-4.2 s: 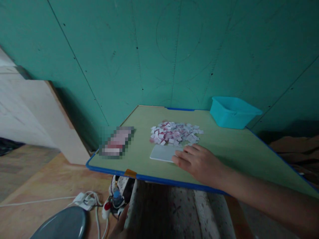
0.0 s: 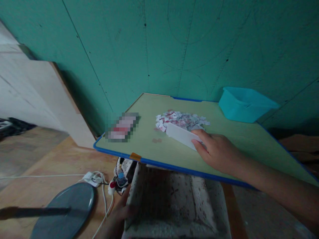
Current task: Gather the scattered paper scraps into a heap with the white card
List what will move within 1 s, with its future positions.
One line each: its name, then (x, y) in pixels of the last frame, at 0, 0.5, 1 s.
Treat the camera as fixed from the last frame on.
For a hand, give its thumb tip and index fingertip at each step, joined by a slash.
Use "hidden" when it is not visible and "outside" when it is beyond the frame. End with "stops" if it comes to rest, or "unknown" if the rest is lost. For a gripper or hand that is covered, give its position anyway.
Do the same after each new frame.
white card: (184, 137) (179, 131) (177, 117)
pile of paper scraps: (180, 121) (181, 120) (180, 113)
right hand: (195, 142)/(191, 135) (190, 137)/(186, 129) (183, 122)/(179, 116)

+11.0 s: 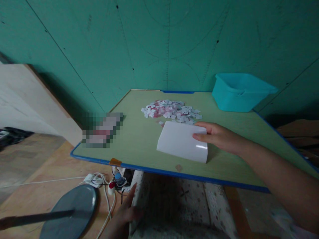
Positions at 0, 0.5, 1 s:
white card: (183, 141) (180, 147) (178, 152)
left hand: (139, 211)/(135, 180) (141, 210)/(137, 182) (145, 215)/(147, 182)
right hand: (193, 136)/(190, 134) (189, 141)/(187, 140) (188, 147)/(186, 146)

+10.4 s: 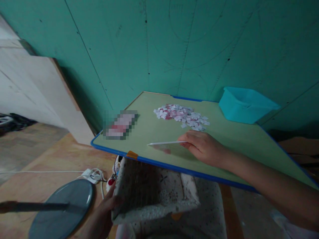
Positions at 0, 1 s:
white card: (169, 143) (178, 155)
right hand: (183, 144)/(179, 145) (197, 152)/(189, 155)

